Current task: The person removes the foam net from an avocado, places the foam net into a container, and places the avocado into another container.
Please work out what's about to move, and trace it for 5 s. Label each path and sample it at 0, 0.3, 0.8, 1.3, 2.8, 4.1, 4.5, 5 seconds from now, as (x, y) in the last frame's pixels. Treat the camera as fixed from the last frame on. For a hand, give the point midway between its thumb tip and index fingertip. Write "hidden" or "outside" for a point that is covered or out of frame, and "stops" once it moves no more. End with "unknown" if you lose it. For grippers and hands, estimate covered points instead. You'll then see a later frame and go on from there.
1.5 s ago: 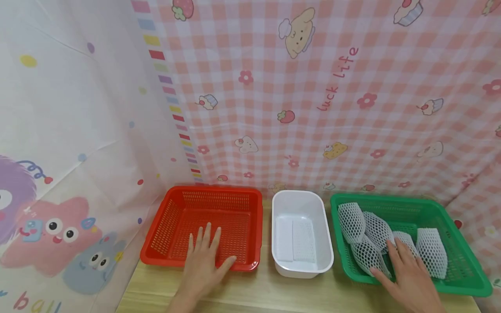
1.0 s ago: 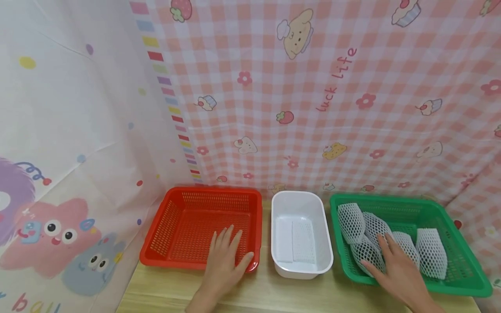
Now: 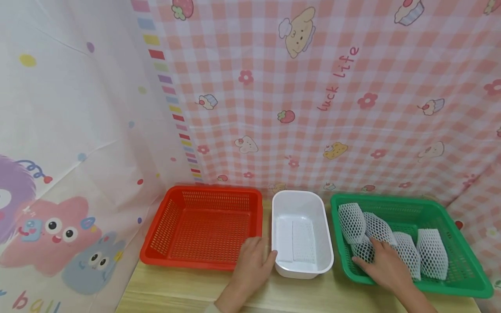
dark green avocado: (363, 251) (363, 251) (361, 250) (364, 248) (386, 240) (353, 260) (342, 274) (324, 289)
white foam net: (362, 250) (362, 250) (361, 249) (363, 247) (382, 238) (349, 255) (339, 271) (320, 287)
left hand: (270, 240) (272, 243) (272, 244) (272, 246) (272, 245) (270, 251) (267, 260) (268, 269)
right hand: (356, 243) (356, 244) (354, 248) (360, 246) (378, 235) (341, 250) (330, 264) (316, 281)

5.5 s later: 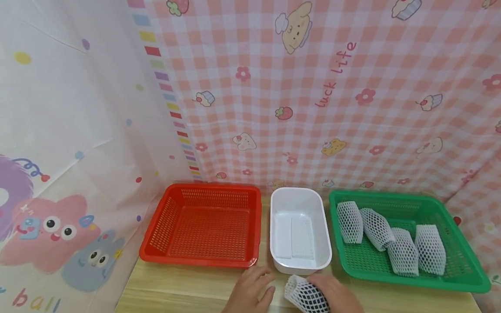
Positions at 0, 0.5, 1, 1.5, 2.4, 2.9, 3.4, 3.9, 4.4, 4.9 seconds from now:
dark green avocado: (312, 298) (302, 303) (298, 302) (302, 302) (303, 303) (301, 302) (296, 302) (294, 302) (293, 303) (286, 302)
white foam net: (307, 296) (299, 301) (296, 300) (301, 301) stops
left hand: (273, 275) (273, 283) (276, 288) (278, 290) (286, 292) (288, 293) (290, 295) (295, 297) (295, 298) (291, 296)
right hand: (301, 290) (293, 296) (291, 294) unknown

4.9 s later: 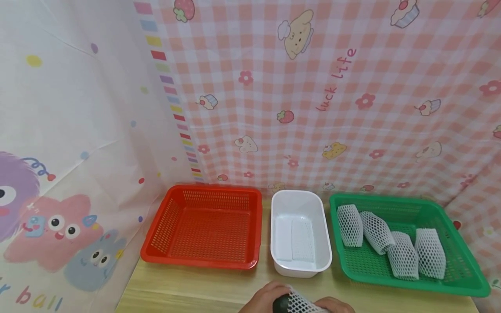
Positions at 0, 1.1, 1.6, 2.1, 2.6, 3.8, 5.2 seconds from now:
dark green avocado: (287, 304) (276, 297) (269, 293) (255, 278) (240, 258) (230, 239) (226, 235)
white foam net: (304, 304) (309, 303) (312, 303) (312, 300) (317, 285) (309, 233) (295, 221)
left hand: (291, 298) (278, 290) (270, 288) (256, 276) (243, 256) (233, 234) (228, 232)
right hand: (310, 305) (316, 299) (320, 299) (321, 299) (324, 284) (315, 238) (300, 223)

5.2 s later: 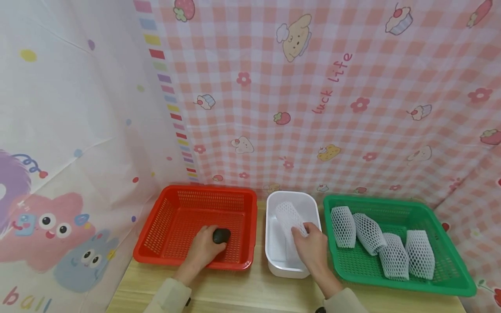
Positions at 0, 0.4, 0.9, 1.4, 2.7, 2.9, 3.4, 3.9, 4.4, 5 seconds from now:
white foam net: (290, 222) (288, 243) stops
dark green avocado: (395, 257) (395, 257) (395, 257) (395, 257) (395, 257) (395, 257) (389, 246) (387, 245) (395, 244) (406, 243)
white foam net: (395, 256) (395, 256) (395, 256) (395, 256) (395, 256) (395, 256) (388, 243) (386, 244) (394, 242) (403, 239)
right hand: (295, 224) (286, 228) (294, 224) (317, 221) (375, 233) (379, 235) (382, 246) (379, 250) unknown

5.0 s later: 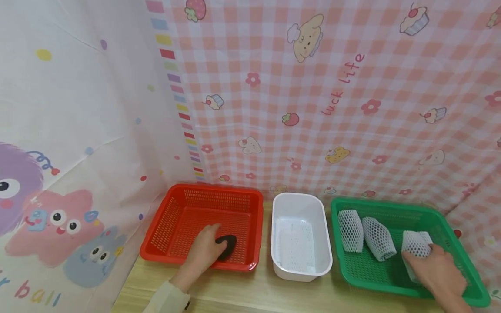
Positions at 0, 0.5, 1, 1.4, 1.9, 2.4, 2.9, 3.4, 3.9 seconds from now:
dark green avocado: (418, 250) (413, 248) (406, 250) (397, 253) (383, 259) (360, 274) (340, 293) (320, 302) (301, 305)
white foam net: (416, 246) (411, 244) (404, 246) (395, 249) (381, 254) (357, 270) (337, 289) (316, 298) (298, 301)
left hand: (224, 230) (225, 229) (231, 227) (234, 230) (245, 241) (260, 259) (267, 273) (273, 285) (273, 290)
right hand: (407, 245) (403, 242) (396, 242) (387, 244) (372, 250) (348, 264) (330, 281) (313, 293) (298, 296)

